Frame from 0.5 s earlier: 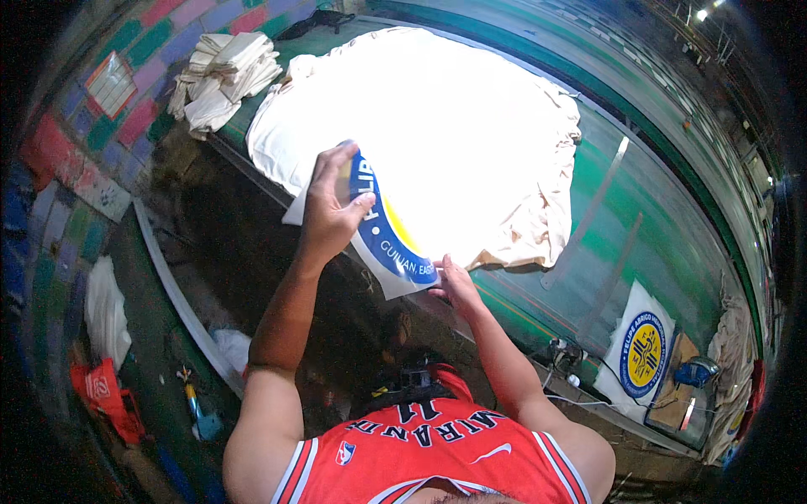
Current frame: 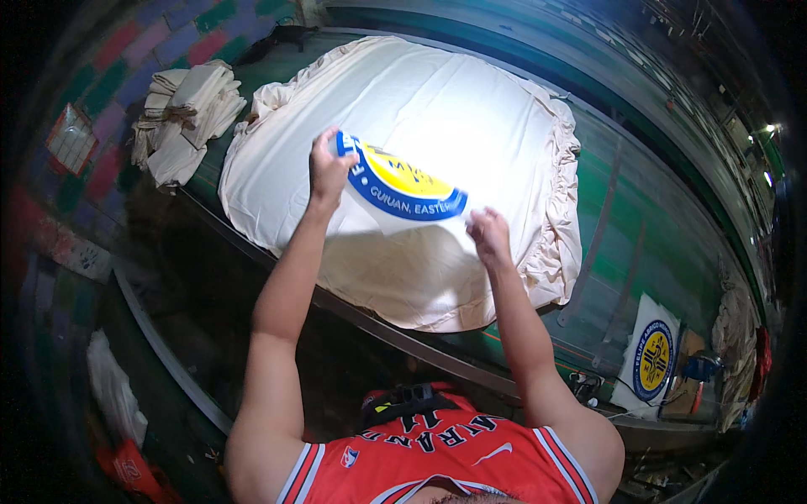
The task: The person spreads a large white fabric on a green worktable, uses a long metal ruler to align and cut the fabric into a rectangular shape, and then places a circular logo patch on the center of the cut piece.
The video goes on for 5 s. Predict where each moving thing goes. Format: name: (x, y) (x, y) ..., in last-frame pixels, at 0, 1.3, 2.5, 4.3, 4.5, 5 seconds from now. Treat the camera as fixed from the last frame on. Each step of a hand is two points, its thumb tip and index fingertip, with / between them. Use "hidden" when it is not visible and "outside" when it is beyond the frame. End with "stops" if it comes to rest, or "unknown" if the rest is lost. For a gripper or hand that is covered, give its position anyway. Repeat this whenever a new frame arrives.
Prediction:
round blue and yellow logo transfer sheet: (403, 174) (395, 174) (397, 176) (414, 130) stops
left hand: (353, 157)/(336, 128) (353, 210)/(357, 194) (369, 163)/(367, 161) (382, 167)/(385, 154) (383, 164)/(388, 151) (379, 170)/(381, 154)
right hand: (474, 213)/(483, 207) (397, 208)/(410, 196) (375, 224)/(387, 212) (403, 177)/(424, 168) (404, 175)/(426, 166) (403, 183)/(425, 173)

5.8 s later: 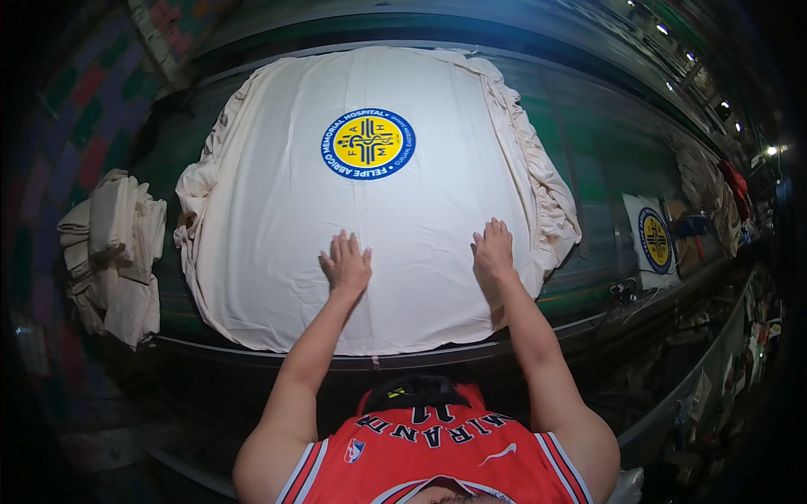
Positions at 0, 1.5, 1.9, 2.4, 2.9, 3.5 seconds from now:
long metal ruler: hidden (579, 182) (453, 209) (393, 252) (387, 273) (388, 289)
left hand: (368, 252)/(350, 236) (500, 262)/(494, 243) (347, 309)/(342, 308) (365, 345)/(367, 332) (382, 348)/(380, 341) (383, 343)/(371, 343)
right hand: (478, 236)/(490, 223) (564, 238)/(565, 232) (463, 294)/(460, 287) (399, 330)/(395, 324) (392, 348)/(388, 341) (397, 363)/(393, 358)

